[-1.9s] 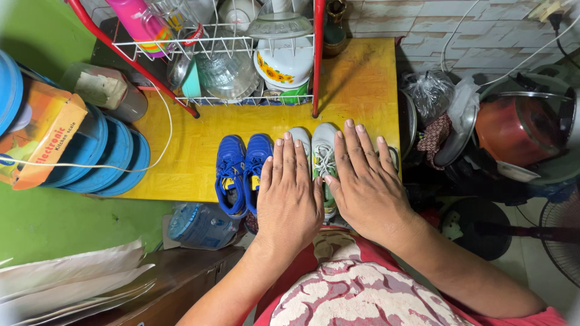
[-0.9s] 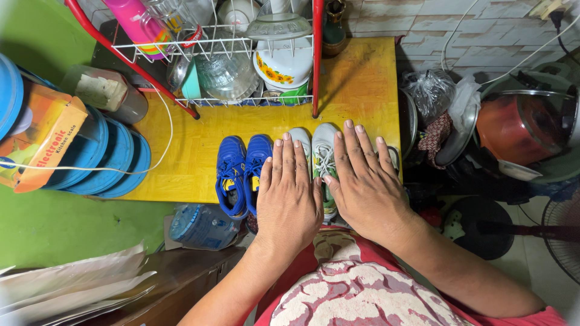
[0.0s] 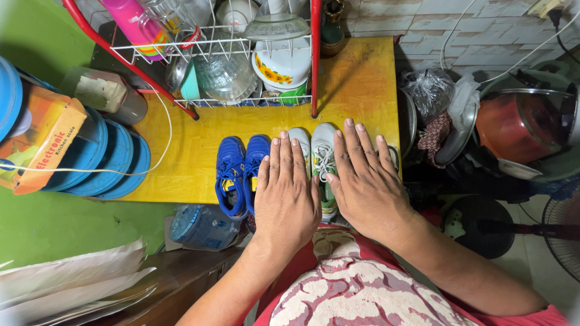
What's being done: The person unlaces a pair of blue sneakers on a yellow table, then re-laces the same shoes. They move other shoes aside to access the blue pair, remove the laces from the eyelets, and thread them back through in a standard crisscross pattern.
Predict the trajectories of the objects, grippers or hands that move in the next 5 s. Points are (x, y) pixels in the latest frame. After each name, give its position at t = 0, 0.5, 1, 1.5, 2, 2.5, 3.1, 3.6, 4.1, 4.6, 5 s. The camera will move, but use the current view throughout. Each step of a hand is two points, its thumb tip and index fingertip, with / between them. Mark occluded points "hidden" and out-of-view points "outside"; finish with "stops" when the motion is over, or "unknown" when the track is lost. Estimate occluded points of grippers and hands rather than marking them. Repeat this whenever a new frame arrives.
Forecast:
blue sneaker: (255, 168) (255, 168) (255, 168) (255, 168) (255, 168) (255, 168) (255, 168) (255, 168) (249, 178) (257, 177) (257, 179)
pair of black and cream sneakers: (392, 158) (392, 158) (392, 158) (392, 158) (392, 158) (392, 158) (392, 158) (351, 171) (357, 179) stops
blue shoelace: (255, 166) (255, 166) (255, 166) (255, 166) (255, 166) (255, 166) (255, 166) (255, 166) (255, 166) (259, 177) (259, 177)
left hand: (315, 178)/(291, 141) (316, 179)/(292, 141) (317, 179)/(293, 141) (316, 178)/(294, 140) (293, 201)/(289, 209) (285, 222)/(279, 223) (285, 224)/(279, 195) (279, 220)/(270, 197) (262, 205)/(262, 197) (262, 190)/(265, 184) (260, 183)/(262, 187)
right hand: (330, 179)/(340, 133) (329, 179)/(341, 133) (329, 179)/(340, 133) (329, 178)/(341, 133) (335, 181)/(349, 187) (356, 214)/(360, 215) (350, 210)/(358, 195) (356, 201)/(360, 184) (256, 185)/(253, 167) (267, 195)/(259, 183) (268, 187)/(267, 183)

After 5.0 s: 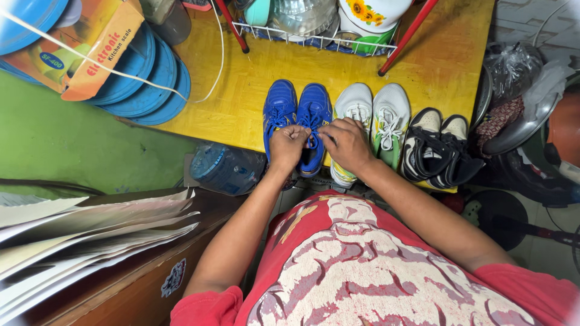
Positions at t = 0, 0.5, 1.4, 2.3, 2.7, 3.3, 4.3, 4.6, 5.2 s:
blue sneaker: (279, 116) (279, 116) (279, 116) (279, 116) (279, 116) (279, 116) (279, 116) (279, 116) (280, 130)
blue sneaker: (313, 125) (311, 126) (312, 127) (311, 128) (313, 130) (309, 133) (299, 125) (310, 124) (317, 131)
pair of black and cream sneakers: (440, 148) (440, 148) (440, 148) (440, 148) (440, 148) (440, 148) (427, 136) (435, 144) (439, 126)
blue shoelace: (312, 123) (311, 123) (318, 134) (310, 129) (310, 126) (309, 127) (321, 122) stops
left hand: (309, 130)/(309, 135) (308, 132)/(308, 125) (306, 129)/(307, 126) (304, 131)/(303, 128) (289, 132)/(295, 125) (260, 127)/(263, 127) (312, 173)/(307, 155) (317, 169)/(310, 155) (332, 168)/(315, 156)
right hand: (321, 136)/(320, 132) (318, 135)/(318, 129) (344, 157)/(346, 156) (314, 137)/(312, 130) (328, 143)/(330, 137) (348, 133)/(358, 123) (411, 160)/(430, 154) (436, 163)/(461, 159) (443, 147)/(457, 129)

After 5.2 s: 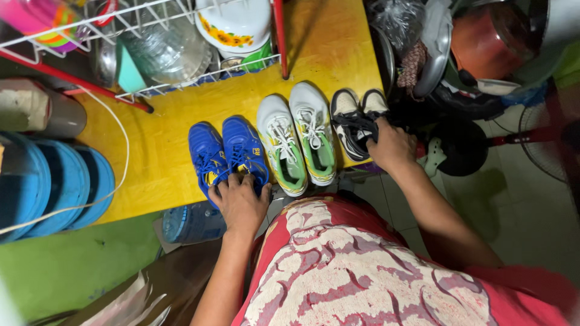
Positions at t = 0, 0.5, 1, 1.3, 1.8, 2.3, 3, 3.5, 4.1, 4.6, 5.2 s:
blue sneaker: (208, 161) (215, 151) (211, 153) (203, 152) (196, 158) (192, 157) (188, 164) (204, 159) (187, 160) (182, 167) (185, 166)
blue sneaker: (246, 154) (246, 152) (243, 151) (244, 148) (244, 148) (242, 148) (247, 153) (269, 145) (263, 145) (263, 145) (267, 139)
pair of white and green sneakers: (298, 139) (298, 139) (298, 139) (298, 139) (305, 141) (357, 137) (357, 140) (357, 140) (349, 139) (341, 127) (343, 129)
pair of black and cream sneakers: (360, 123) (360, 52) (356, 62) (351, 53) stops
left hand: (269, 187)/(251, 178) (266, 189)/(248, 179) (261, 189)/(244, 179) (259, 187)/(246, 175) (258, 189)/(246, 174) (259, 189)/(245, 173) (224, 179)/(193, 160) (245, 177)/(216, 153) (268, 182)/(253, 166) (267, 182)/(251, 166) (248, 186)/(236, 177)
right hand: (370, 141)/(379, 121) (389, 56)/(380, 45) (375, 53)/(367, 40) (315, 175)/(306, 152) (299, 200)/(304, 179) (352, 194)/(352, 167) (250, 169)/(264, 135) (275, 157)/(288, 132) (352, 170)/(368, 166) (378, 141)/(377, 129) (278, 189)/(274, 171)

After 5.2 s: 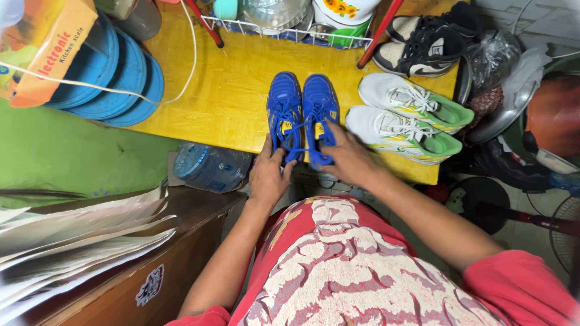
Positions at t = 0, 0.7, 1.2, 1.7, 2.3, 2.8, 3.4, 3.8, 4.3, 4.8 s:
blue sneaker: (285, 116) (292, 102) (292, 102) (292, 102) (292, 102) (292, 102) (288, 93) (286, 102) (273, 113) (273, 113)
blue sneaker: (320, 119) (321, 124) (323, 124) (319, 124) (321, 126) (320, 126) (328, 125) stops
pair of white and green sneakers: (408, 118) (408, 118) (408, 118) (408, 118) (408, 118) (408, 118) (408, 118) (408, 118) (402, 113) (407, 97)
blue shoelace: (316, 113) (328, 125) (344, 120) (314, 124) (324, 125) (319, 120) (328, 118) stops
left hand: (293, 162)/(282, 151) (316, 140)/(309, 122) (319, 135)/(314, 119) (260, 150)/(251, 139) (316, 132)/(316, 128) (304, 126)/(310, 105) (312, 123)/(311, 120) (297, 139)/(302, 115) (319, 149)/(318, 121) (326, 156)/(324, 128)
right hand: (321, 170)/(321, 152) (338, 139)/(346, 135) (402, 144)/(398, 126) (326, 128)/(330, 120) (326, 129)/(327, 122) (326, 128)/(328, 123) (339, 129)/(342, 124) (341, 128)/(345, 123) (426, 135)/(430, 99) (435, 106)/(435, 87)

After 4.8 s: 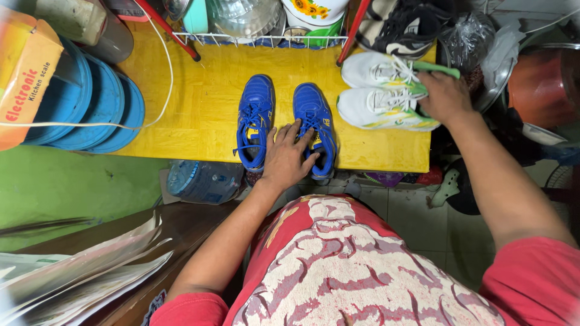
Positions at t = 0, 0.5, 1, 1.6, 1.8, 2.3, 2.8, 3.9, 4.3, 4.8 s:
left hand: (316, 157)/(311, 129) (310, 138)/(309, 126) (302, 126)/(302, 124) (309, 136)/(311, 118) (317, 133)/(317, 128) (278, 124)/(276, 113) (312, 142)/(306, 135) (309, 139)/(303, 144) (301, 140)/(296, 145) (304, 140)/(295, 127)
right hand: (419, 96)/(418, 78) (355, 122)/(361, 108) (320, 131)/(324, 129) (322, 133)/(325, 127) (324, 131)/(326, 126) (333, 129)/(334, 129) (318, 132)/(317, 124) (314, 134)/(315, 131) (330, 126)/(333, 125) (311, 135)/(308, 125)

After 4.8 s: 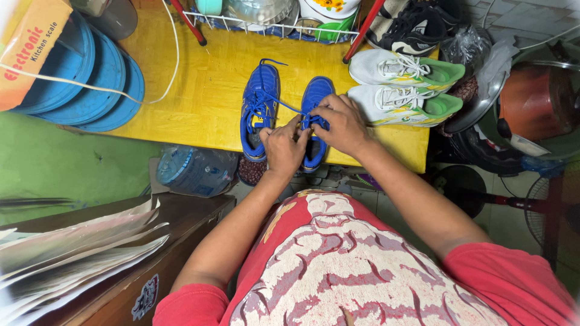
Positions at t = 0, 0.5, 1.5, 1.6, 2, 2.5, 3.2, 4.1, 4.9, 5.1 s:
blue sneaker: (314, 122) (314, 123) (315, 119) (315, 119) (313, 121) (307, 124) (304, 128) stops
blue shoelace: (310, 117) (310, 116) (310, 114) (309, 114) (307, 115) (311, 115) (302, 121) (301, 119) (303, 119) (299, 122)
left hand: (309, 131)/(301, 118) (308, 131)/(305, 128) (311, 130)/(306, 127) (311, 130)/(307, 129) (308, 132)/(306, 130) (297, 134)/(294, 134) (293, 134)/(292, 119) (288, 118)/(284, 99) (301, 133)/(301, 130) (279, 119)/(276, 115)
right hand: (317, 126)/(315, 116) (325, 124)/(326, 123) (316, 127)/(315, 122) (316, 127)/(316, 123) (315, 127)/(315, 126) (334, 121)/(338, 118) (311, 129)/(317, 118) (314, 129)/(316, 123) stops

